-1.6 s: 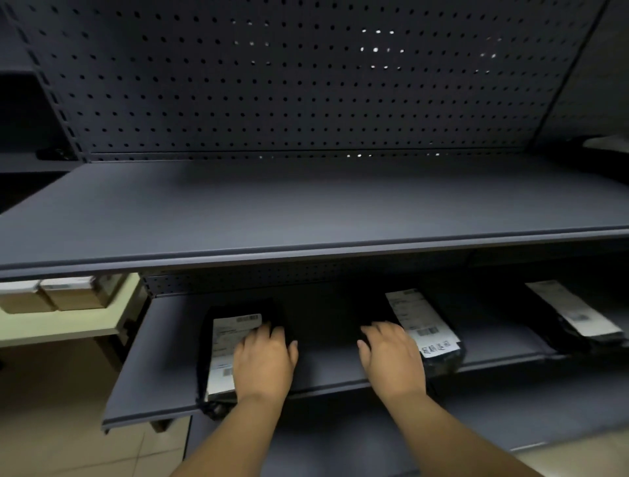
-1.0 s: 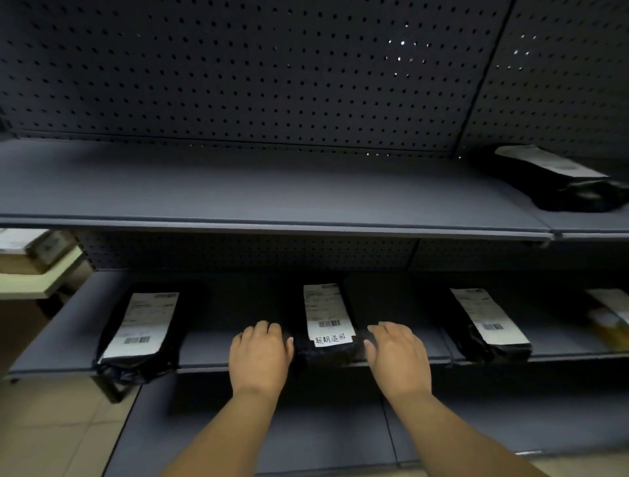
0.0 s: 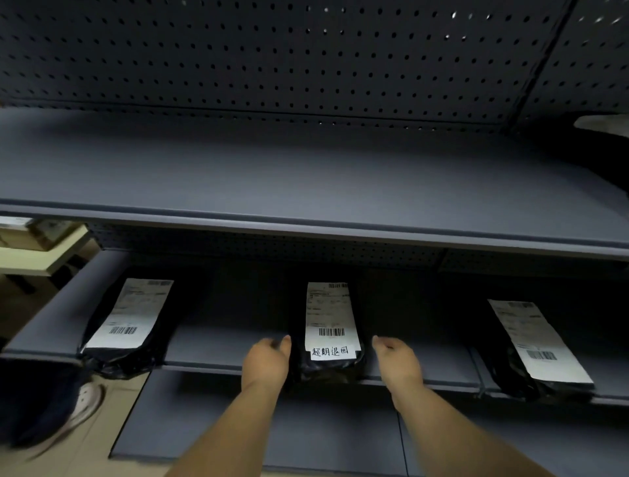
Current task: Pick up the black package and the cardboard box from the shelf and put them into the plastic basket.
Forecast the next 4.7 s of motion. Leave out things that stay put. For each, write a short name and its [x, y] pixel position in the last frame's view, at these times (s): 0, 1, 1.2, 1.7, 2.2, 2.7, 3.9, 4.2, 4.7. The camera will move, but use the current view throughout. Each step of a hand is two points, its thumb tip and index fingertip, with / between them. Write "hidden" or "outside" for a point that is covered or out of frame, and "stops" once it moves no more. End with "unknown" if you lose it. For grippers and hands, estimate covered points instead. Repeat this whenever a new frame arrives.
black package with handwritten tag: [331, 327] [332, 335] [333, 341] [349, 363] [408, 395] [619, 426] hidden hidden hidden
left hand: [284, 333]/[275, 340] [302, 326]/[300, 326] [302, 333]/[297, 328] [312, 367]/[305, 350] [362, 393]/[356, 372] [538, 368]/[543, 365] outside outside outside
right hand: [375, 336]/[373, 340] [351, 324]/[342, 339] [354, 334]/[345, 341] [371, 359]/[367, 357] [428, 400]/[412, 393] outside/[614, 436] unknown

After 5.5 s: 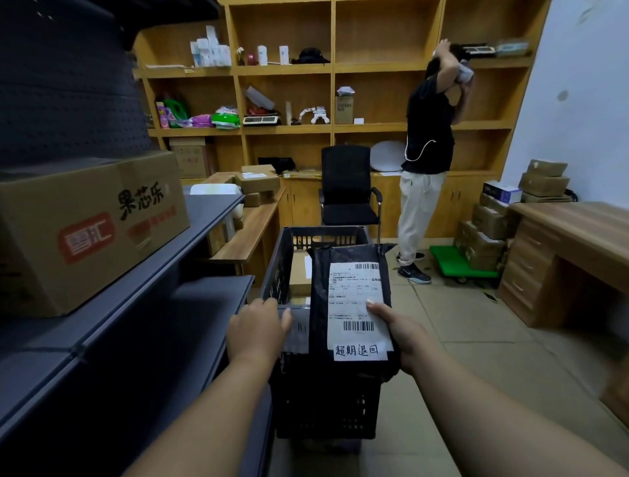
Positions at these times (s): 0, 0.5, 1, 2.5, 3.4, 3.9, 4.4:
black package with handwritten tag: [353, 313] [342, 251] [330, 251] [315, 261] stops
left hand: [287, 303]/[275, 309] [302, 234]/[295, 243] [306, 238]/[306, 250] [296, 257]/[296, 261] [295, 240]/[289, 245] [244, 269]/[234, 277] [138, 400]/[122, 419]
right hand: [361, 306]/[358, 316] [348, 242]/[347, 252] [334, 243]/[336, 252] [321, 255]/[324, 264] [327, 243]/[327, 241] [290, 261]/[290, 269] [207, 340]/[202, 340]

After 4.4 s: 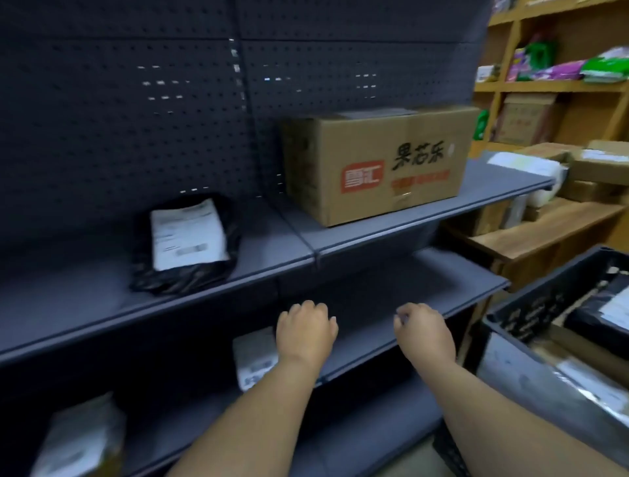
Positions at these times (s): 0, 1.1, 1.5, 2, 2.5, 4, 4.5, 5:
left hand: [331, 312]/[319, 316] outside unknown
right hand: [400, 309]/[399, 306] outside outside unknown

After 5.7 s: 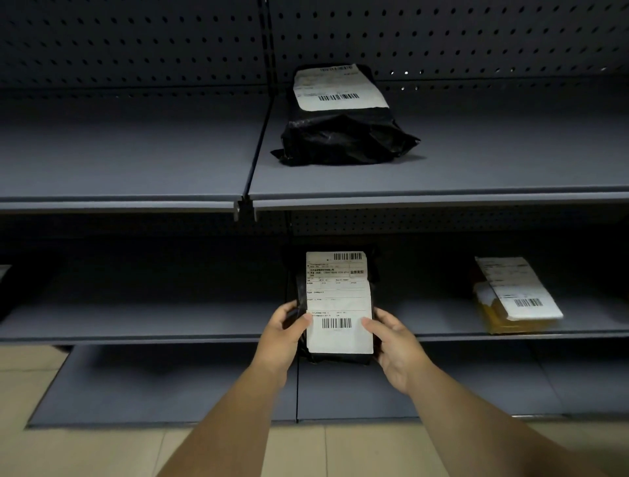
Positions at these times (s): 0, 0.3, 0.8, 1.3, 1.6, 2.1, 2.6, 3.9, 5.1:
black package with plain shipping label: [337, 305] [337, 303] [333, 301] [331, 298] [325, 295] stops
small yellow-taped cardboard box: [516, 294] [516, 294] [516, 294] [516, 294] [516, 294] [516, 294] [516, 294] [511, 294] [563, 302]
left hand: [310, 313]/[303, 300] [309, 311]/[302, 299] [305, 302]/[302, 298] [304, 300]/[298, 298] [294, 289]/[284, 287] [371, 283]/[356, 280] [510, 312]/[486, 310] [484, 286]/[482, 296] [536, 305]/[532, 301]
right hand: [360, 322]/[360, 308] [359, 319]/[361, 306] [349, 303]/[355, 300] [347, 300]/[354, 301] [368, 295]/[375, 299] [439, 294]/[445, 279] [583, 317]/[576, 301] [538, 290]/[522, 301] [588, 308]/[566, 305]

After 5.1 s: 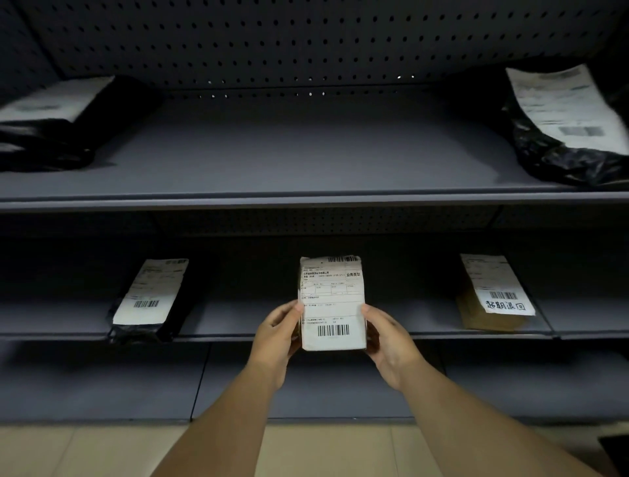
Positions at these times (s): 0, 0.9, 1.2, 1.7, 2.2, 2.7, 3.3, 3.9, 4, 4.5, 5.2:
small yellow-taped cardboard box: [332, 303] [328, 298] [323, 295] [317, 297] stops
small cardboard box with handwritten tag: [494, 292] [494, 292] [494, 292] [494, 292] [494, 292] [494, 292] [494, 292] [494, 292] [494, 292] [492, 291] [513, 286]
left hand: [303, 306]/[307, 302] [297, 296]/[301, 298] [297, 290]/[297, 296] [294, 288]/[292, 297] [288, 283]/[278, 281] [364, 282]/[348, 277] [485, 293]/[457, 286] [484, 293]/[457, 295] [478, 290]/[462, 304] [470, 283]/[473, 299] [487, 281]/[483, 287]
right hand: [358, 309]/[349, 306] [352, 300]/[347, 303] [344, 291]/[342, 299] [336, 289]/[337, 301] [357, 290]/[366, 291] [424, 293]/[430, 275] [554, 299]/[549, 280] [548, 301]/[545, 285] [541, 299]/[538, 284] [520, 288]/[510, 301] [540, 290]/[529, 296]

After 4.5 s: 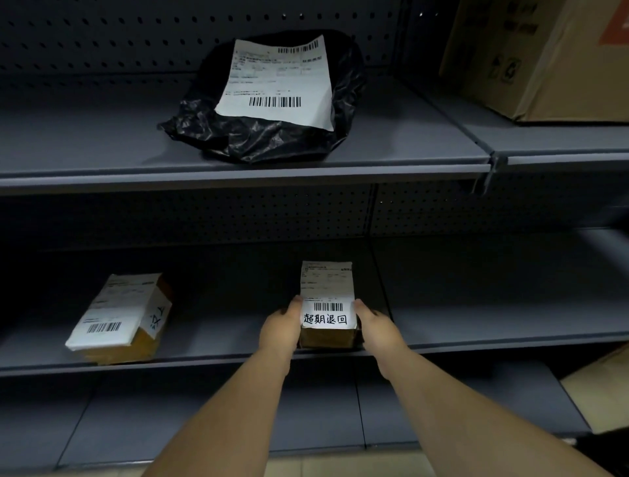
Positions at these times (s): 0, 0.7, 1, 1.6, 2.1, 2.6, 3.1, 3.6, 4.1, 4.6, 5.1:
small cardboard box with handwritten tag: [327, 303] [323, 296] [333, 300] [444, 328] outside outside outside outside outside outside outside
left hand: [299, 294]/[306, 313] [289, 292]/[294, 299] [292, 302]/[302, 306] [386, 315]/[395, 328] outside/[595, 313] outside outside outside outside outside outside
right hand: [355, 297]/[351, 313] [347, 299]/[345, 307] [358, 320]/[356, 316] [478, 363]/[468, 360] outside outside outside outside outside outside outside

